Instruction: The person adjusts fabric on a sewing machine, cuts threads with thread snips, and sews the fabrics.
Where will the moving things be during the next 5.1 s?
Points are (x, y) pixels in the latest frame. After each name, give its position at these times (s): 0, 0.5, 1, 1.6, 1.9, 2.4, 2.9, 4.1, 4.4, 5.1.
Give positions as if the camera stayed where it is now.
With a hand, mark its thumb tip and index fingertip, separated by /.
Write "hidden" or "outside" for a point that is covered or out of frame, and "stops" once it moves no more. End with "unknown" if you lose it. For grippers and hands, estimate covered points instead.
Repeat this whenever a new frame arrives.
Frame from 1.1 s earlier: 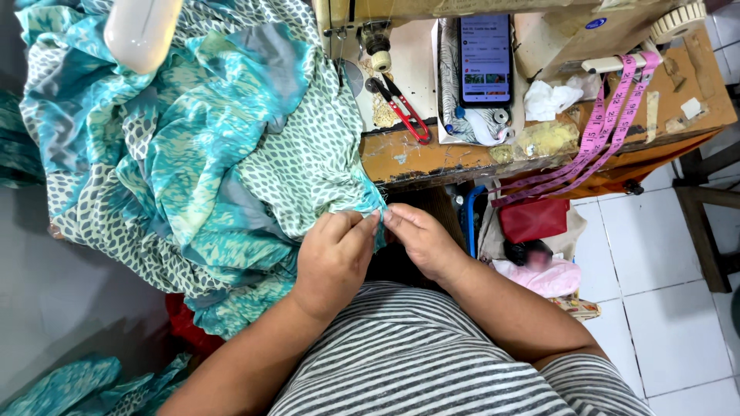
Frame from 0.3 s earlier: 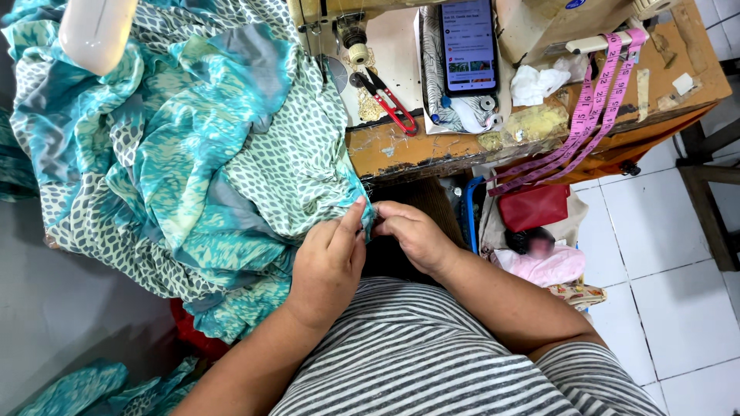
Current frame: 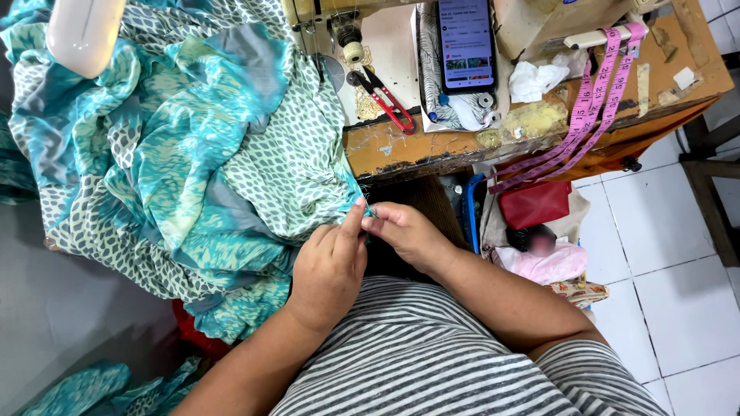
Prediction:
teal and white patterned fabric: (192, 159) (190, 139) (193, 132) (194, 107) (194, 111) (194, 109) (195, 102) stops
left hand: (358, 234)/(362, 202) (331, 148)/(336, 125) (326, 160)/(335, 113) (343, 167)/(342, 117) (351, 162)/(351, 113) (341, 157)/(346, 109) (341, 159)/(344, 122) (328, 130)/(326, 118) (334, 140)/(330, 139) (336, 140)/(329, 112)
right hand: (362, 219)/(357, 225) (384, 237)/(381, 245) (390, 238)/(394, 237) (390, 221)/(392, 219) (385, 221)/(383, 220) (376, 219)/(370, 221) (372, 204)/(372, 209) (358, 187)/(361, 191) (359, 186)/(359, 190) (370, 184)/(375, 189)

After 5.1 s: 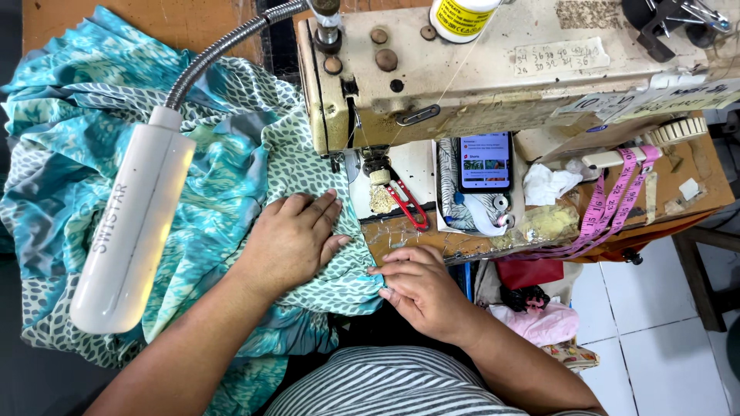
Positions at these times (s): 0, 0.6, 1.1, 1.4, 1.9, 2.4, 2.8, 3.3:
teal and white patterned fabric: (197, 196) (198, 196) (199, 200) (195, 203) (192, 209) (194, 213) (192, 214) (182, 221)
left hand: (345, 237)/(340, 203) (353, 237)/(347, 196) (350, 233)/(345, 194) (327, 209)/(334, 180) (275, 250)/(243, 193) (358, 302)/(352, 260) stops
right hand: (379, 291)/(383, 292) (380, 293)/(371, 280) (366, 293)/(363, 289) (360, 284)/(353, 271) (357, 283)/(357, 280) (363, 281)/(365, 277) (343, 228)/(340, 223) (462, 252)/(456, 222)

